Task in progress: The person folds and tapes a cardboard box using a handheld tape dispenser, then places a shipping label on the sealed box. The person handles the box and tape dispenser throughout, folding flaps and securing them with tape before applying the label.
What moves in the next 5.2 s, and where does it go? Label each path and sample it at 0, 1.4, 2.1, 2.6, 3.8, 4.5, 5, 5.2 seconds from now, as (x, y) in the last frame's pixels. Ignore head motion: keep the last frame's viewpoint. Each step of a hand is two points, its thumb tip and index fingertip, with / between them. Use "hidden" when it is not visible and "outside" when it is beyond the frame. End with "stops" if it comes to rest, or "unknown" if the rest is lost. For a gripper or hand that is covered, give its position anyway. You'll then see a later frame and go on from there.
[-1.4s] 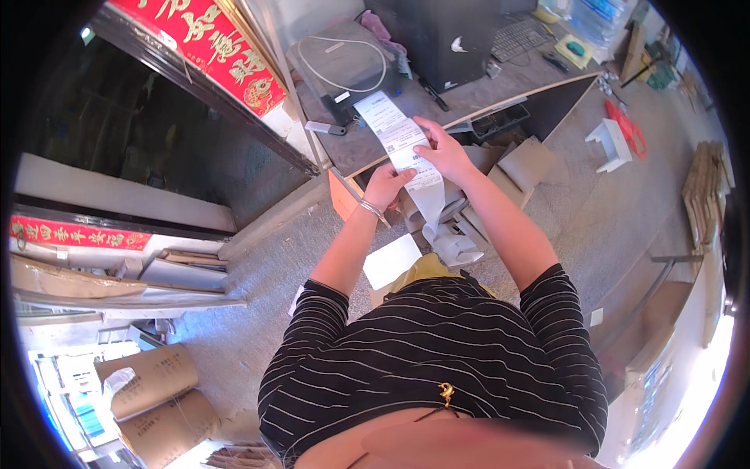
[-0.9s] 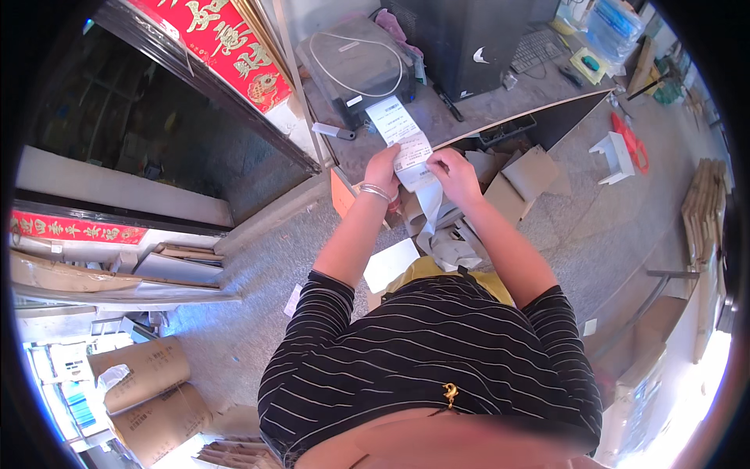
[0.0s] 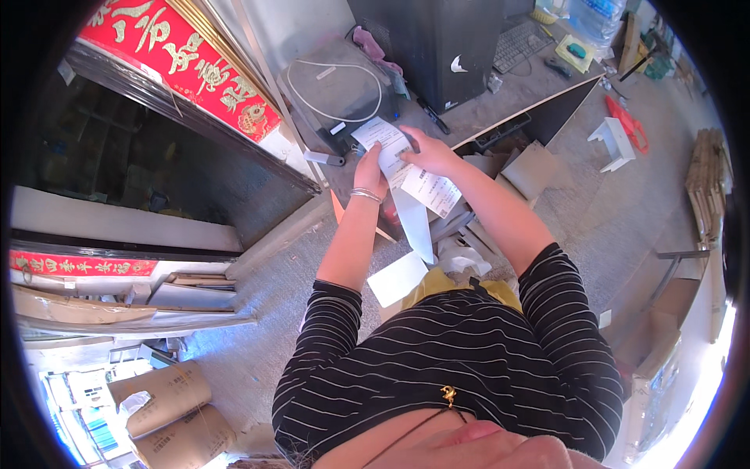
white shipping label: (431, 190) (659, 345) (659, 382) (655, 393) hidden hidden hidden hidden
white shipping label: (382, 142) (663, 304) (678, 234) (707, 253) (720, 256) stops
left hand: (377, 143)/(387, 140) (644, 288)/(648, 283) (669, 223)/(667, 222) (698, 248)/(695, 249) (701, 174)/(699, 175) unknown
right hand: (402, 156)/(403, 130) (658, 314)/(656, 305) (648, 387)/(647, 402) (670, 380)/(672, 389) (710, 254)/(712, 262) unknown

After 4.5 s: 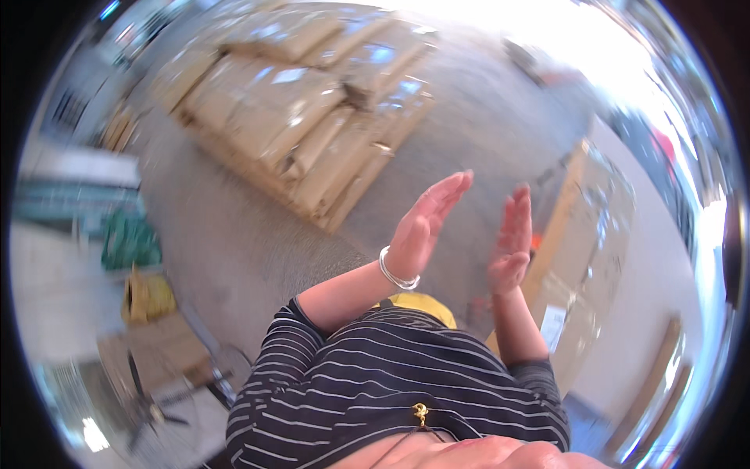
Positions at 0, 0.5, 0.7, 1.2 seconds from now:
left hand: (431, 219)/(456, 176) (519, 260)/(556, 212) (543, 197)/(548, 181) (565, 201)/(549, 202)
right hand: (525, 262)/(521, 205) (586, 212)/(582, 174) (523, 213)/(526, 198) (595, 319)/(584, 333)

